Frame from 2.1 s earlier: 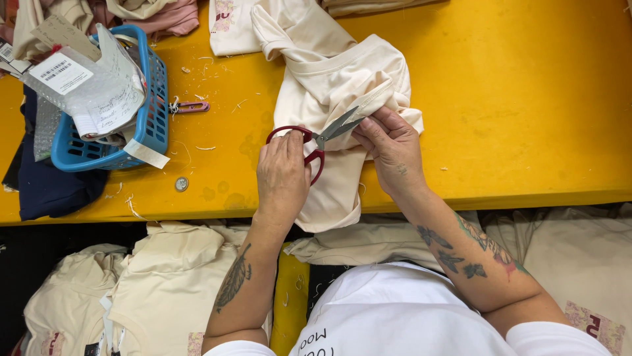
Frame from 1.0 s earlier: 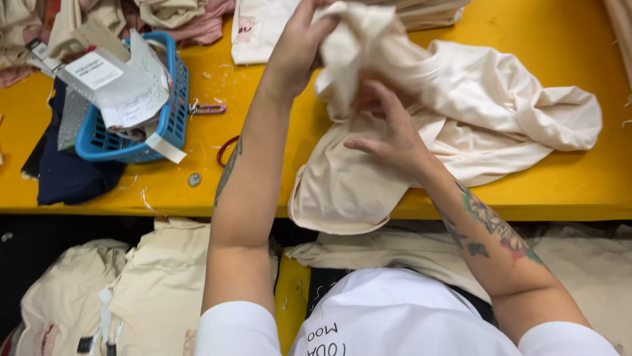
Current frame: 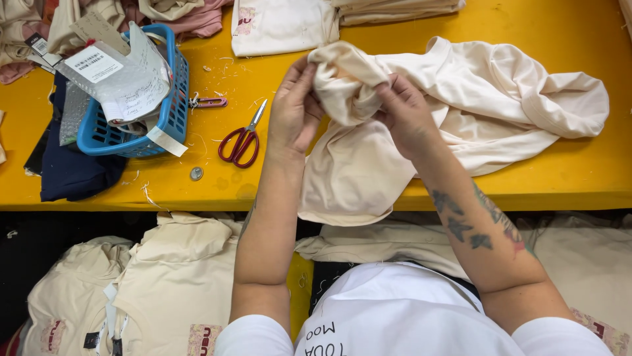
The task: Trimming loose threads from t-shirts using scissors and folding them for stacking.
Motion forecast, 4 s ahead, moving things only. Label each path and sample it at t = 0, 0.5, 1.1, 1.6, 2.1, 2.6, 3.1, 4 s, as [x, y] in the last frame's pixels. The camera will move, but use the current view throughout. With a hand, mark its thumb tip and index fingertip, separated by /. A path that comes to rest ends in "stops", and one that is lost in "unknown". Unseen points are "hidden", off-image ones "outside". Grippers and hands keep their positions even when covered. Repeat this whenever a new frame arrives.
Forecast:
red-handled scissors: [246, 134] [246, 134] [263, 120] [290, 95] [332, 86] [334, 88] [333, 92] [286, 98]
left hand: [313, 69]/[312, 60] [314, 103]/[310, 95] [252, 140]/[244, 131] [282, 136]/[273, 121] [311, 131]/[313, 95] [310, 127]/[317, 96] [309, 126]/[315, 96] [276, 128]/[271, 107]
right hand: [381, 84]/[373, 83] [412, 59]/[403, 47] [397, 73]/[394, 60] [387, 76]/[387, 62] [374, 86]/[375, 75] [374, 85]/[375, 75] [367, 87]/[373, 77] [364, 89]/[373, 71]

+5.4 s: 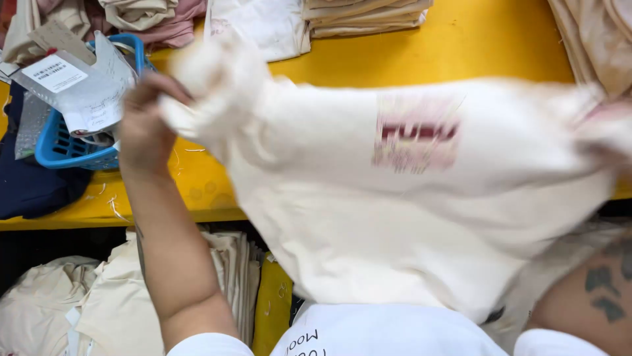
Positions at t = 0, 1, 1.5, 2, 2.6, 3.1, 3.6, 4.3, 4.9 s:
red-handled scissors: hidden [234, 136] [234, 136] [234, 136] [234, 136] [234, 136] [234, 136] [234, 136] [209, 115]
cream FUBU t-shirt: [395, 178] [385, 202] [390, 201] [389, 200] [388, 203] [393, 203] [390, 205] [383, 205] [383, 207]
left hand: [172, 113]/[183, 105] [347, 162]/[332, 161] [309, 139]/[311, 127] [302, 104]/[309, 113] [290, 108]/[299, 116] [284, 111]/[295, 116] [286, 114]/[297, 119] [267, 120]/[265, 114] [236, 128]/[226, 123]

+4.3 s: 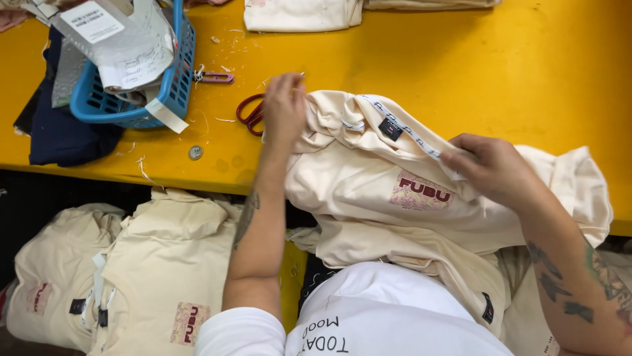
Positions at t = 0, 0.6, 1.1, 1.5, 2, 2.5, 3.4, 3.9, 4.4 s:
red-handled scissors: [254, 111] [243, 78] [402, 157] [411, 156] [411, 154] [411, 154] [409, 151] [231, 103] [228, 111]
cream FUBU t-shirt: [415, 198] [413, 199] [419, 203] [422, 203] [422, 203] [422, 202] [421, 202] [410, 200] [425, 142]
left hand: [302, 91]/[301, 83] [269, 96]/[259, 89] [380, 168]/[399, 141] [388, 163]/[406, 141] [385, 165]/[404, 139] [383, 165]/[404, 140] [383, 162]/[400, 140] [248, 117]/[231, 107] [239, 75]/[238, 72]
right hand: [447, 153]/[449, 160] [453, 152]/[444, 155] [462, 152]/[453, 148] [463, 153]/[455, 148] [465, 151]/[456, 148] [466, 151]/[456, 149] [463, 152]/[454, 149] [554, 207]/[589, 228] outside

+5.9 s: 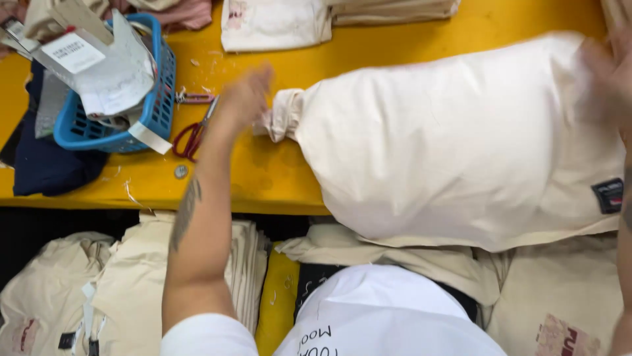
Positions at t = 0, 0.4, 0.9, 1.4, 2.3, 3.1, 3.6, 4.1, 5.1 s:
cream FUBU t-shirt: [454, 148] [437, 102] [414, 86] [418, 96] [411, 84] [407, 169] [406, 43] [403, 141] [419, 139]
left hand: [265, 69]/[271, 91] [281, 31]/[278, 24] [297, 105]/[294, 92] [254, 91]/[244, 79] [240, 104]/[227, 91] [292, 130]/[290, 123] [212, 15]/[218, 5] [231, 155]/[237, 145] [339, 66]/[330, 60]
right hand: [587, 46]/[601, 54] [624, 9]/[602, 10] [534, 144]/[552, 126] [599, 103]/[608, 101] [631, 88]/[626, 85] [544, 140]/[554, 138] unknown

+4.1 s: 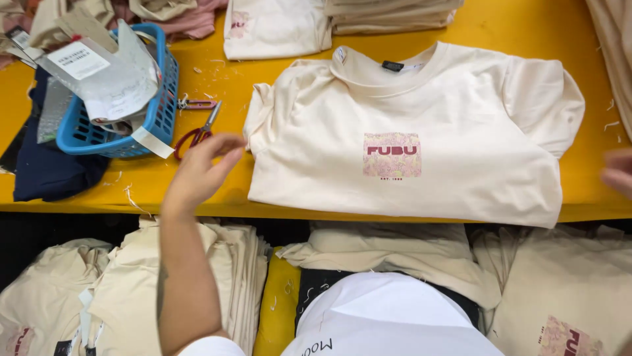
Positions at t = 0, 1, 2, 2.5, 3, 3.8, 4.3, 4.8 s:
cream FUBU t-shirt: [410, 138] [424, 138] [416, 137] [410, 134] [410, 143] [406, 145] [407, 140] [417, 136]
left hand: [239, 153]/[244, 144] [344, 68]/[335, 62] [327, 59]/[325, 54] [327, 51]/[328, 53] [331, 58]/[328, 55] [331, 56]/[330, 44] [333, 57]/[330, 53] [317, 45]/[317, 49]
right hand: [599, 170]/[604, 156] [386, 213]/[388, 217] [427, 47]/[458, 27] [431, 50]/[449, 24] [294, 228]/[275, 192] [305, 180]/[307, 151] [272, 196]/[262, 178] [388, 57]/[394, 43]

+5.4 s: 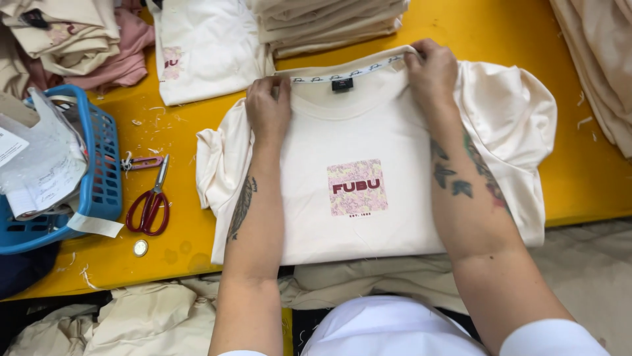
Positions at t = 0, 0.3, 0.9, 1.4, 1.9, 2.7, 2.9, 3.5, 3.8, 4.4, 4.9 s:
red-handled scissors: [154, 196] [154, 196] [154, 196] [154, 196] [154, 196] [154, 196] [154, 196] [154, 193] [163, 189] [223, 216] [227, 219]
cream FUBU t-shirt: [375, 163] [375, 162] [377, 161] [361, 171] [368, 176] [369, 174] [370, 176] [346, 188] [349, 189] [356, 183] [357, 182]
left hand: [285, 80]/[283, 82] [271, 94]/[282, 83] [208, 123]/[205, 117] [174, 142]/[176, 138] [289, 224]/[268, 192] [205, 196]/[203, 191] [212, 196]/[209, 192] [156, 204]/[137, 198] [165, 222]/[151, 219] [206, 245]/[202, 212] [206, 250]/[202, 218]
right hand: [406, 53]/[409, 48] [429, 44]/[429, 27] [371, 53]/[368, 36] [274, 177]/[264, 143] [289, 159]/[281, 144] [284, 154]/[272, 130] [291, 140]/[289, 117] [253, 196]/[264, 191] [253, 198]/[265, 187] [248, 201]/[258, 175] [246, 202]/[258, 174]

